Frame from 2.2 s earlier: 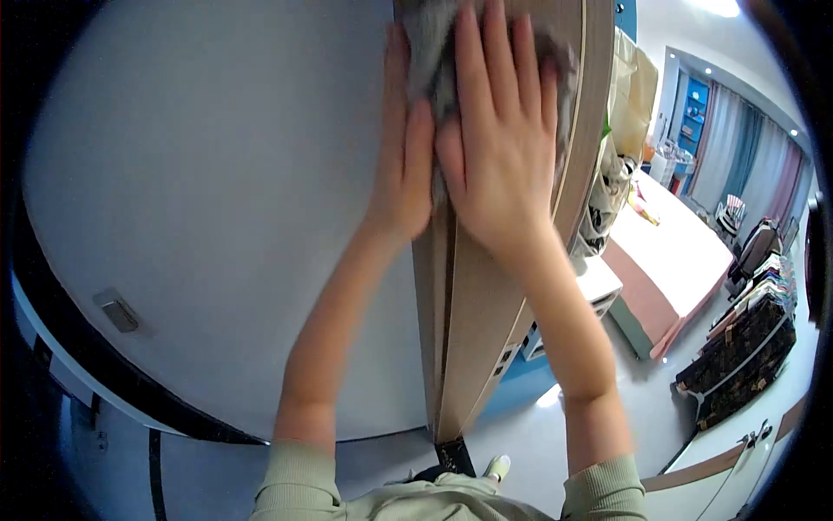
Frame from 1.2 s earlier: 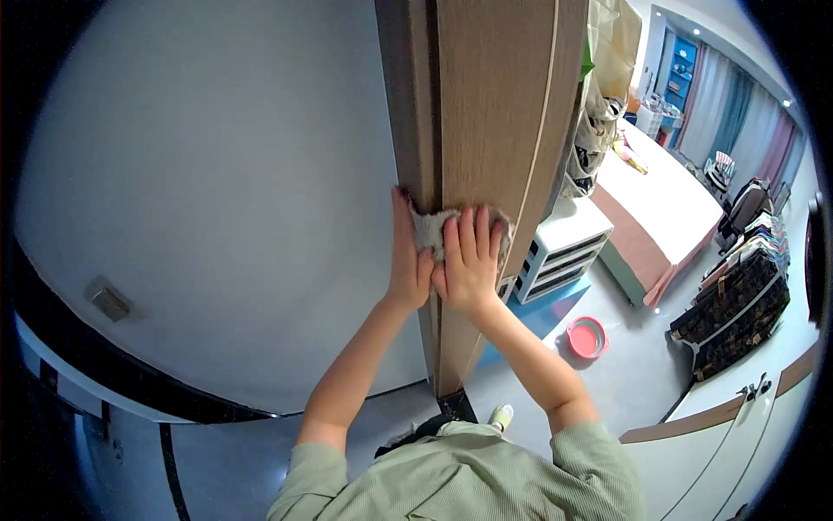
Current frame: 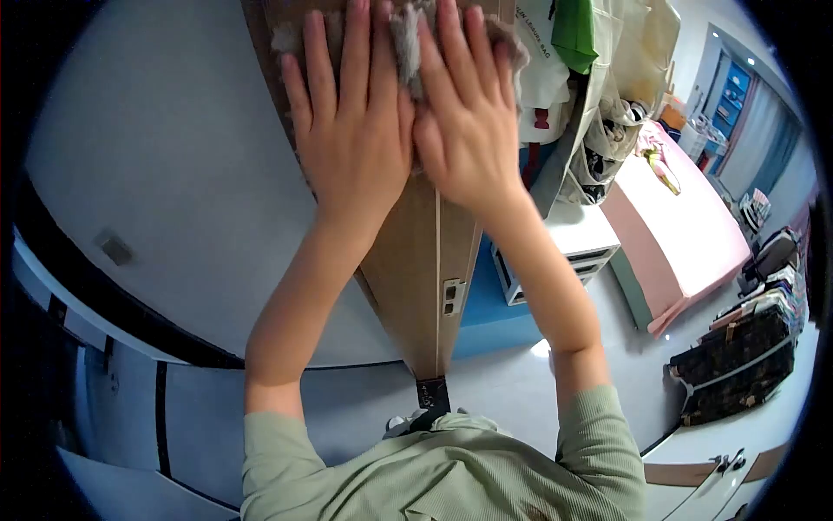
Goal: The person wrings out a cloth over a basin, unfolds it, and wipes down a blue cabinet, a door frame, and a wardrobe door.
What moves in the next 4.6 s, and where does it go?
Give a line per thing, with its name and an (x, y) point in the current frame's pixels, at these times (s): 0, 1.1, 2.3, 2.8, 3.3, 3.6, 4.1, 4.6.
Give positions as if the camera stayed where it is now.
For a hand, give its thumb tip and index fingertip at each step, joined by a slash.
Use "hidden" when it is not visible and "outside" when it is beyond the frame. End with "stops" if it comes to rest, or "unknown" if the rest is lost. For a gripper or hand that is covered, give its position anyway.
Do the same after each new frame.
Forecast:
grey cleaning cloth: (407, 59) (463, 195) (443, 227) (396, 285) (357, 195) (374, 250) (387, 268) (383, 252)
left hand: (407, 95)/(385, 28) (453, 212)/(431, 176) (431, 248)/(402, 219) (400, 289)/(375, 270) (351, 221)/(304, 183) (359, 260)/(331, 221) (359, 268)/(336, 228) (354, 272)/(335, 233)
right hand: (420, 117)/(418, 32) (477, 200)/(492, 144) (450, 233)/(476, 184) (400, 291)/(395, 264) (352, 218)/(369, 166) (364, 270)/(387, 234) (379, 287)/(370, 267) (366, 278)/(363, 248)

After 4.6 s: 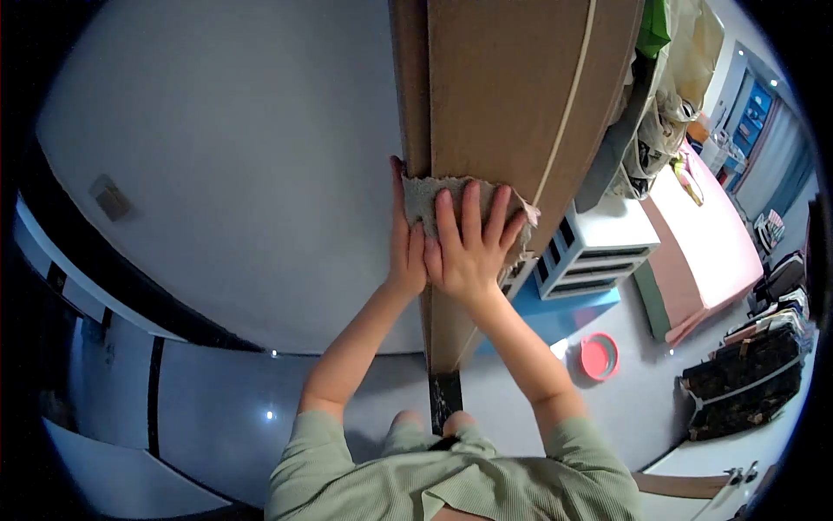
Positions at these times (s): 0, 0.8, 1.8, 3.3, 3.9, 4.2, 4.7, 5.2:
grey cleaning cloth: (457, 203) (443, 307) (448, 301) (519, 294) (518, 291) (541, 272) (495, 300) (502, 292)
left hand: (416, 226)/(393, 173) (428, 311)/(415, 288) (448, 302)/(444, 287) (506, 303)/(520, 291) (515, 304)/(517, 294) (533, 286)/(542, 277) (502, 319)/(513, 304) (506, 311)/(516, 298)
right hand: (428, 237)/(432, 194) (434, 319)/(437, 303) (452, 307)/(461, 299) (506, 296)/(536, 286) (521, 293)/(530, 262) (534, 275)/(540, 252) (506, 306)/(514, 281) (512, 300)/(520, 276)

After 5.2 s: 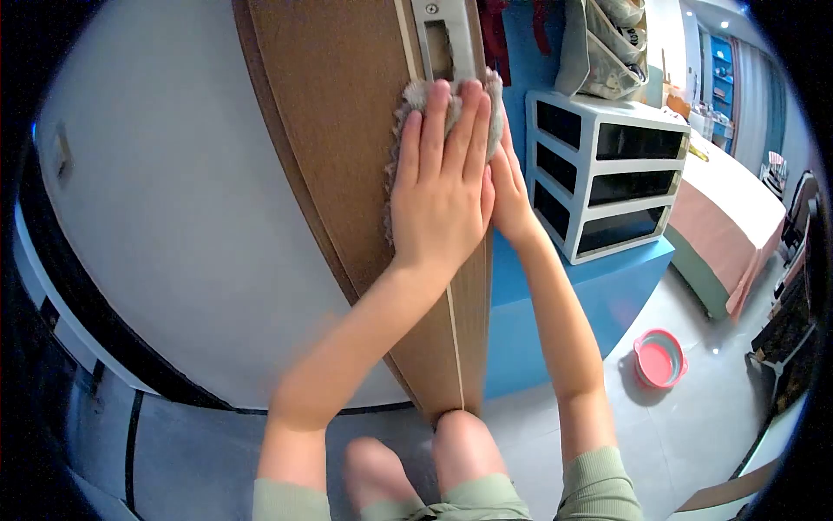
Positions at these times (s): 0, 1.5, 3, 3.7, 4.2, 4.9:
grey cleaning cloth: (453, 117) (350, 85) (352, 264) (384, 325) (342, 225) (384, 210)
left hand: (482, 173)/(482, 103) (355, 127)/(326, 56) (354, 288)/(334, 244) (381, 336)/(360, 299) (332, 236)/(297, 193) (388, 230)/(359, 181)
right hand: (486, 140)/(482, 89) (368, 120)/(367, 45) (357, 289)/(346, 246) (385, 340)/(379, 311) (346, 254)/(347, 197) (395, 233)/(396, 170)

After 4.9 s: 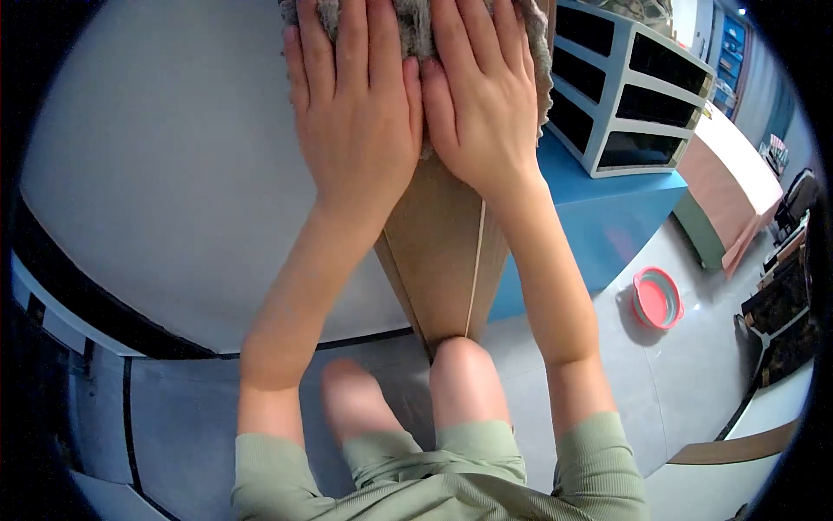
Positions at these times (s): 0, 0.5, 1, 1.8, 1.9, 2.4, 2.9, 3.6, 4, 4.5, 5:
grey cleaning cloth: (415, 33) (486, 194) (531, 91) (488, 162) (487, 206) (498, 185) (478, 265) (478, 226) (467, 287) (413, 252) (405, 281)
left hand: (414, 68)/outside (467, 217)/(473, 172) (512, 110)/(518, 48) (503, 191)/(512, 147) (493, 224)/(506, 189) (499, 210)/(523, 176) (476, 278)/(502, 256) (458, 253)/(460, 217) (448, 298)/(452, 274) (391, 265)/(351, 231) (394, 288)/(364, 253)
right hand: (429, 65)/outside (482, 215)/(490, 159) (543, 88)/(551, 33) (538, 150)/(538, 97) (530, 186)/(528, 137) (528, 186)/(522, 140) (508, 258)/(505, 226) (482, 233)/(519, 194) (468, 286)/(483, 257) (410, 274)/(420, 246) (408, 298)/(406, 271)

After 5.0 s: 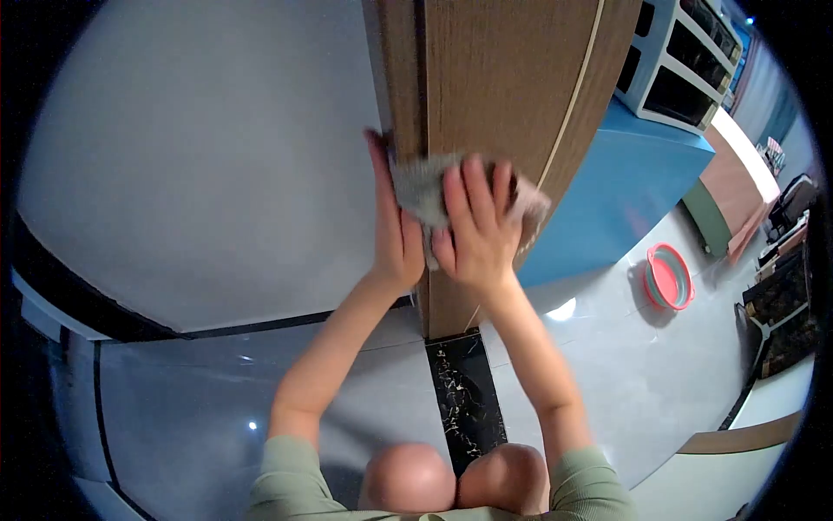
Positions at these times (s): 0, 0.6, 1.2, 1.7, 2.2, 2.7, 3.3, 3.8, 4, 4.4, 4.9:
grey cleaning cloth: (432, 190) (436, 266) (428, 217) (428, 288) (438, 273) (487, 211) (487, 276) (552, 197) (498, 261) (530, 229) (492, 303)
left hand: (414, 200)/(368, 143) (423, 264)/(390, 227) (418, 241)/(384, 205) (423, 288)/(396, 259) (439, 285)/(406, 260) (475, 238)/(460, 203) (475, 296)/(485, 272) (528, 224)/(546, 187) (491, 279)/(514, 255) (503, 254)/(528, 226) (474, 320)/(491, 298)
right hand: (433, 224)/(436, 173) (431, 284)/(433, 257) (426, 255)/(418, 219) (435, 303)/(427, 284) (438, 293)/(435, 268) (478, 243)/(489, 198) (475, 295)/(488, 262) (539, 226)/(561, 175) (501, 279)/(517, 238) (532, 266)/(537, 212) (482, 325)/(492, 291)

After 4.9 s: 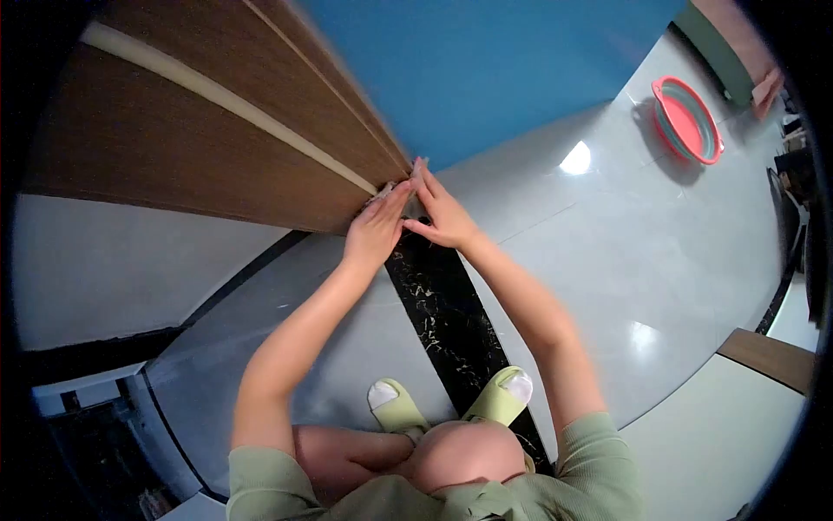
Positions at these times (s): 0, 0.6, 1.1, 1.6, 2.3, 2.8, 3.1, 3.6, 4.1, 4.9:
grey cleaning cloth: (413, 189) (401, 171) (400, 162) (404, 187) (351, 206) (231, 196) (289, 216) (362, 222) (380, 235) (454, 200)
left hand: (397, 217)/(405, 183) (394, 203)/(392, 169) (402, 200)/(396, 170) (388, 218)/(398, 193) (346, 240)/(336, 219) (270, 227)/(223, 205) (266, 227)/(236, 200) (353, 233)/(333, 212) (388, 246)/(374, 236) (455, 221)/(451, 198)
right hand: (404, 224)/(407, 172) (385, 214)/(394, 146) (380, 222)/(404, 143) (380, 224)/(412, 166) (337, 245)/(325, 217) (247, 239)/(206, 223) (315, 226)/(291, 210) (373, 239)/(353, 236) (401, 237)/(376, 238) (453, 221)/(463, 185)

